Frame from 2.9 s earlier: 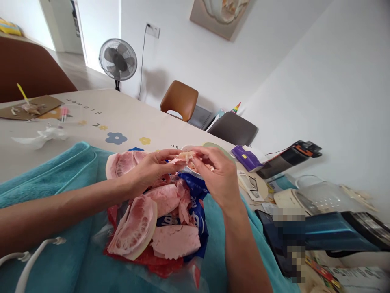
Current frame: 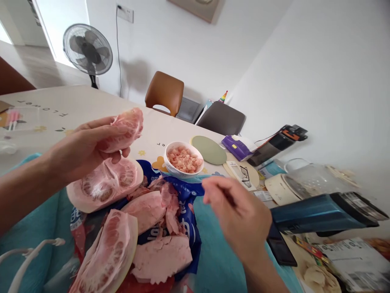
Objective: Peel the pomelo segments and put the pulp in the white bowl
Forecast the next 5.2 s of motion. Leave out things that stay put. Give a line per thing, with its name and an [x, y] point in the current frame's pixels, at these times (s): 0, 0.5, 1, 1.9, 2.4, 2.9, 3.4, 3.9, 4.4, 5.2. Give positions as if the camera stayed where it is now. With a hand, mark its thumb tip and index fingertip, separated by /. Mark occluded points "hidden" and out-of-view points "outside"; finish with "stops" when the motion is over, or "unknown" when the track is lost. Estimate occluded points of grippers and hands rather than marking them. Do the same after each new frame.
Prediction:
right hand: [205, 180]/[199, 185] [190, 162]/[183, 159] [180, 154]/[177, 158] [187, 150]/[183, 153] [184, 155]/[180, 158] [186, 150]/[183, 155] [184, 151]/[183, 158] [188, 153]/[186, 156] [184, 155]/[183, 162] [187, 149]/[188, 151]

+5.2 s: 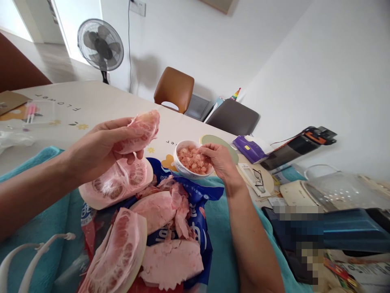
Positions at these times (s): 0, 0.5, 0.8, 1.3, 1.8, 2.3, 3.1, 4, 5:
pink pomelo segment: [138, 133] [140, 134] [139, 134] [140, 134] [140, 134] [140, 134] [140, 134] [143, 143] [149, 151]
left hand: [148, 131]/[144, 138] [150, 132]/[147, 138] [148, 133]/[144, 140] [148, 131]/[147, 138] [148, 133]/[146, 139] [148, 132]/[145, 140] [148, 132]/[144, 140] [152, 139]/[154, 143] [156, 147]/[160, 150]
right hand: [199, 149]/[200, 151] [191, 152]/[182, 153] [210, 149]/[204, 151] [207, 152]/[201, 154] [209, 152]/[205, 153] [210, 160]/[204, 162] [207, 153]/[206, 154] [219, 146]/[219, 148] [207, 162]/[202, 163]

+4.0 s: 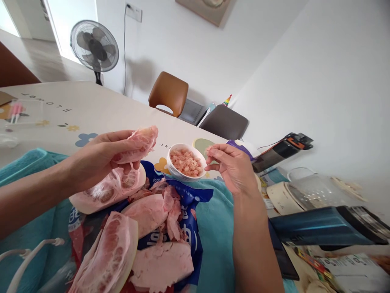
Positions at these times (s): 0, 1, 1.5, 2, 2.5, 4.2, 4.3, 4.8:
pink pomelo segment: [136, 146] [142, 154] [141, 153] [144, 158] [149, 179] [159, 182] stops
left hand: [145, 142]/[148, 146] [149, 150]/[153, 153] [150, 148]/[153, 152] [155, 157]/[153, 163] [159, 182]/[167, 167] [153, 188]/[157, 153] [153, 187]/[158, 154] [154, 189]/[160, 157]
right hand: [209, 150]/[209, 151] [198, 164]/[194, 166] [191, 165]/[193, 173] [210, 150]/[205, 151] [178, 191]/[171, 200] unknown

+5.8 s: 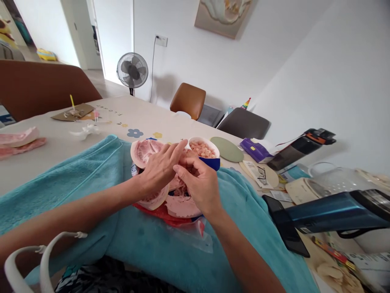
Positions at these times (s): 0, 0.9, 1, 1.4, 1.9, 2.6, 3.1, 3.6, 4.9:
pink pomelo segment: [182, 160] [167, 151] [168, 151] [168, 153] [169, 154] [183, 162] [198, 158] [192, 155] [173, 164]
left hand: [176, 159]/[184, 142] [174, 153]/[171, 149] [173, 152]/[171, 149] [174, 156]/[174, 152] [174, 156]/[175, 153] [177, 167]/[186, 152] [196, 166]/[203, 160] [194, 161]/[197, 156] [184, 150]/[185, 163]
right hand: [176, 165]/[176, 166] [190, 179]/[182, 183] [190, 180]/[185, 184] [197, 177]/[188, 177] [201, 171]/[195, 167] [188, 167]/[188, 170] [202, 162]/[206, 171] [194, 161]/[197, 167] [196, 163]/[202, 167]

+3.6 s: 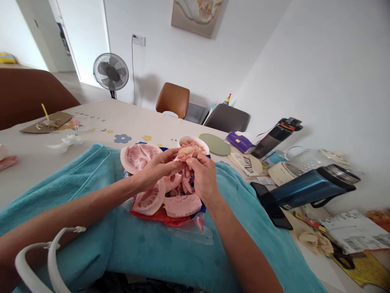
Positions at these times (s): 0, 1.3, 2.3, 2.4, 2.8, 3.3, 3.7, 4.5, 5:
pink pomelo segment: [184, 155] [166, 166] [175, 156] [175, 156] [174, 157] [171, 160] [171, 162] [172, 158] [173, 159]
left hand: [187, 161]/[189, 155] [176, 152]/[178, 164] [189, 147]/[188, 151] [189, 148]/[188, 152] [187, 148]/[186, 149] [188, 148]/[184, 155] [187, 151]/[187, 157] [185, 150]/[184, 151] [187, 149]/[184, 159]
right hand: [187, 160]/[190, 167] [188, 163]/[194, 165] [186, 148]/[191, 147] [187, 149]/[191, 145] [193, 148]/[190, 150] [188, 150]/[179, 149] [190, 152]/[186, 153] unknown

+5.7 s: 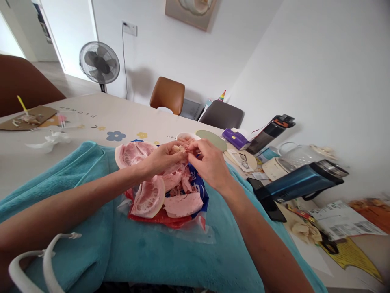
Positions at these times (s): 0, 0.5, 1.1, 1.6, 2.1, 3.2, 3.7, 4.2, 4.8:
pink pomelo segment: [175, 159] [173, 163] [171, 161] [172, 163] [174, 164] [175, 163] [176, 163] [176, 167] [173, 173]
left hand: [194, 152]/[188, 153] [191, 155]/[191, 161] [191, 152]/[190, 156] [189, 153]/[188, 158] [186, 157]/[188, 156] [189, 164]/[187, 160] [190, 166]/[190, 161] [185, 170]/[185, 167] [182, 176]/[182, 170]
right hand: [191, 153]/[187, 152] [192, 155]/[192, 153] [190, 149]/[189, 148] [202, 149]/[198, 151] [200, 128]/[201, 129] [188, 155]/[183, 156] [191, 153]/[189, 153] [184, 159]/[186, 159] [186, 161]/[185, 159]

